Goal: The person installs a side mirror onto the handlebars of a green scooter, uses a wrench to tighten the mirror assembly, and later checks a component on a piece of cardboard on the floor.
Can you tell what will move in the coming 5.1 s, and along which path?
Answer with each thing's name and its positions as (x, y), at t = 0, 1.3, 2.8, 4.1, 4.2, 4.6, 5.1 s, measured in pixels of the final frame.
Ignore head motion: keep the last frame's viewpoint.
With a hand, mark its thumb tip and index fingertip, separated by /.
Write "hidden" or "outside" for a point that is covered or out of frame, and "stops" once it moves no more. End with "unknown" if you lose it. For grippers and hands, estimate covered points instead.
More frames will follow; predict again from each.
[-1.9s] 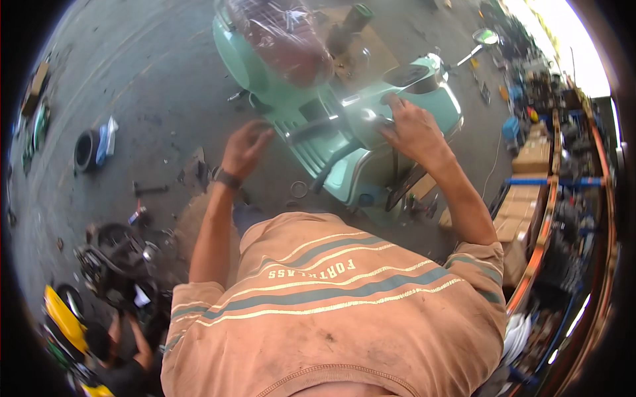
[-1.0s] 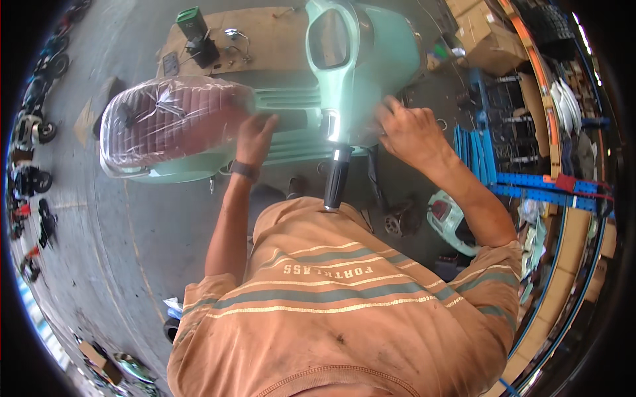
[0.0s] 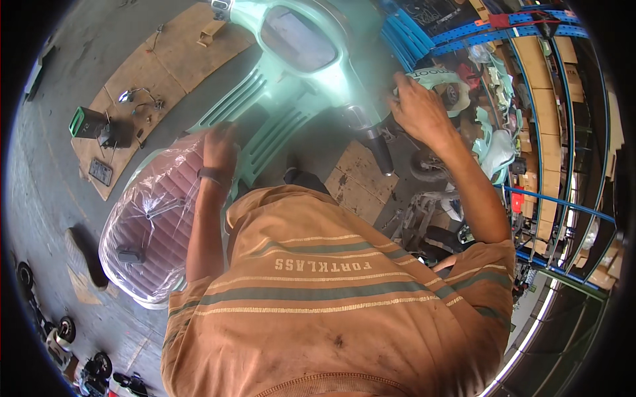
steel combination wrench: (395, 94) (424, 101) hidden (408, 66) (413, 88) (381, 141) (406, 60)
left hand: (237, 127)/(236, 126) (250, 125)/(250, 126) (378, 142)/(369, 141) (378, 140)/(375, 140) stops
right hand: (392, 98)/(401, 92) (424, 106)/(423, 103) (340, 49)/(345, 31) (415, 43)/(425, 55) (428, 75)/(436, 90) (372, 179)/(373, 158) (408, 33)/(415, 38)

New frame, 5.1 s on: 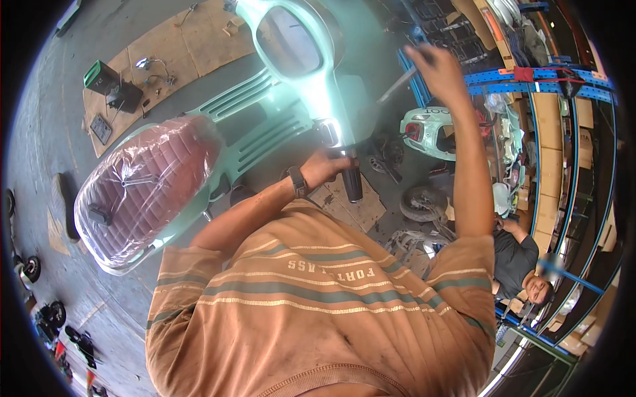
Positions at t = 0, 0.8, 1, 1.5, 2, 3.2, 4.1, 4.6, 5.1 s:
steel combination wrench: (400, 82) (383, 66) (377, 62) (382, 162) hidden (387, 107) (385, 116) (382, 127) (434, 145)
left hand: (354, 161)/(352, 161) (353, 161)/(351, 161) (355, 162)/(350, 162) (355, 153)/(353, 155) (355, 153)/(352, 152) (355, 156)/(350, 153) (350, 158)/(349, 157) (348, 159)/(347, 160) (277, 169)/(284, 169)
right hand: (407, 53)/(417, 61) (312, 82)/(321, 70) (368, 30)/(377, 22) (383, 189)/(397, 185) (296, 85)/(310, 72) (388, 113)/(399, 100) (381, 120)/(398, 113) (378, 129)/(395, 129) (424, 145)/(428, 142)

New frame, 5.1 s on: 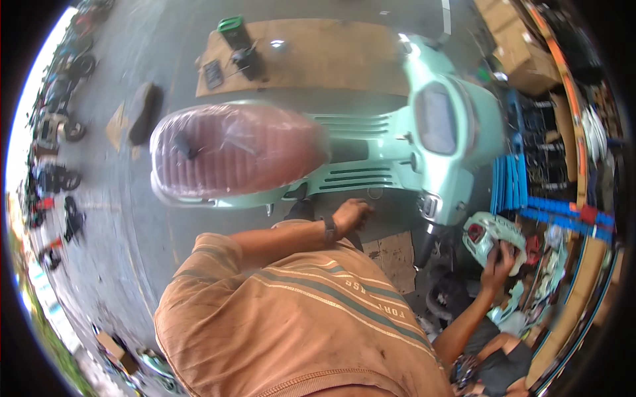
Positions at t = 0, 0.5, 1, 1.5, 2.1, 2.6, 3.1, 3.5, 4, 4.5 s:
steel combination wrench: (494, 252) (315, 219) (174, 218) (100, 199) (133, 110) (154, 86) (213, 40) (278, 62) hidden hidden
left hand: (368, 209)/(373, 212) (302, 191)/(308, 180) (156, 221)/(158, 209) (94, 201)/(96, 191) (106, 192)/(109, 189) (146, 65)/(149, 66) (209, 24)/(211, 27) (257, 45)/(259, 44) (276, 45)/(278, 44) (280, 54)/(282, 53)
right hand: (487, 249)/(490, 248) (312, 227)/(319, 220) (170, 233)/(173, 223) (99, 209)/(100, 200) (125, 118)/(127, 118) (146, 91)/(146, 90) (210, 41)/(208, 41) (275, 64)/(277, 64) (277, 62)/(278, 59) (279, 65)/(283, 66)

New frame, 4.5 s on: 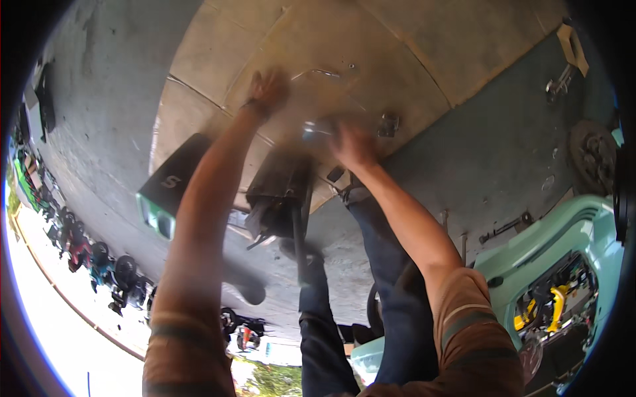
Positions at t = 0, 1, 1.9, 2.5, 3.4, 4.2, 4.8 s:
chrome side mirror with stem: (293, 77) hidden outside outside outside outside outside

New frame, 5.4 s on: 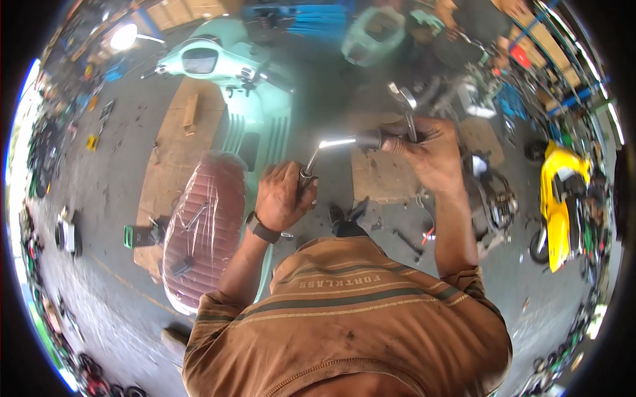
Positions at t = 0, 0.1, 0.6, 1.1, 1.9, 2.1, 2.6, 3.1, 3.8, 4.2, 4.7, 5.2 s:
steel combination wrench: (410, 121) (404, 102) (352, 79) (365, 104) (357, 107) (366, 115) (367, 116) (372, 116) (353, 157) (371, 150) (361, 155) (354, 176)
chrome side mirror with stem: (308, 174) (308, 156) (313, 151) (304, 154) (281, 146) (284, 146) (282, 152) (287, 170) (287, 187) (280, 211) (285, 221) (291, 227)
left hand: (312, 183)/(302, 176) (313, 172)/(303, 166) (320, 157)/(315, 147) (300, 147)/(304, 148) (274, 160)/(264, 147) (276, 161)/(267, 146) (276, 166)/(262, 151) (287, 176)/(283, 172) (295, 186)/(290, 190) (306, 203)/(293, 202) (311, 211)/(301, 210) (327, 221)/(316, 216)
right hand: (379, 143)/(385, 130) (370, 123)/(375, 110) (343, 96)/(331, 91) (322, 107)/(319, 96) (314, 124)/(317, 116) (319, 128)/(322, 115) (324, 130)/(324, 124) (336, 124)/(336, 122) (336, 167)/(329, 145) (340, 186)/(332, 167) (336, 186)/(334, 179) (344, 202)/(344, 209)

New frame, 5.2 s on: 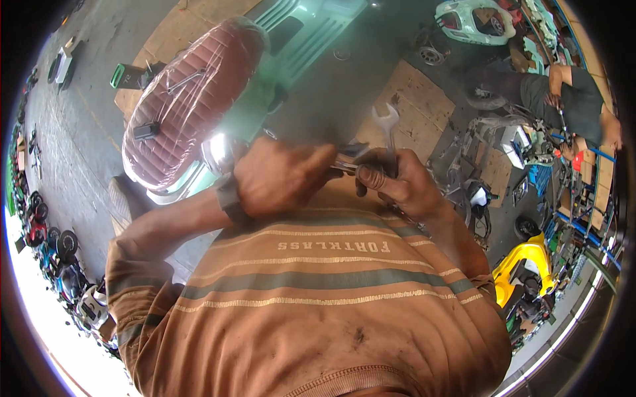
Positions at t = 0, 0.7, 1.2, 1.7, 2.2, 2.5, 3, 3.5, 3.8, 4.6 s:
steel combination wrench: (392, 149) (432, 162) (421, 161) (428, 164) (448, 163) (446, 175) (459, 186) (452, 167) (444, 137) (448, 76)
chrome side mirror with stem: (278, 159) (308, 169) (332, 170) (312, 180) (351, 160) (367, 154) (374, 152) (389, 136) (373, 130) (343, 59)
left hand: (324, 174)/(316, 162) (338, 178)/(332, 168) (325, 178)/(327, 164) (353, 191)/(351, 184) (361, 166)/(350, 154) (383, 162)/(363, 152) (387, 158)/(365, 147) (387, 141)/(366, 134) (384, 138)/(381, 126) (357, 68)/(352, 55)
right hand: (360, 171)/(353, 174) (390, 189)/(386, 170) (392, 184)/(394, 162) (390, 191)/(380, 173) (413, 172)/(416, 149) (424, 188)/(429, 150) (437, 203)/(429, 156) (426, 158)/(434, 131) (420, 142)/(421, 122) (414, 95)/(409, 41)

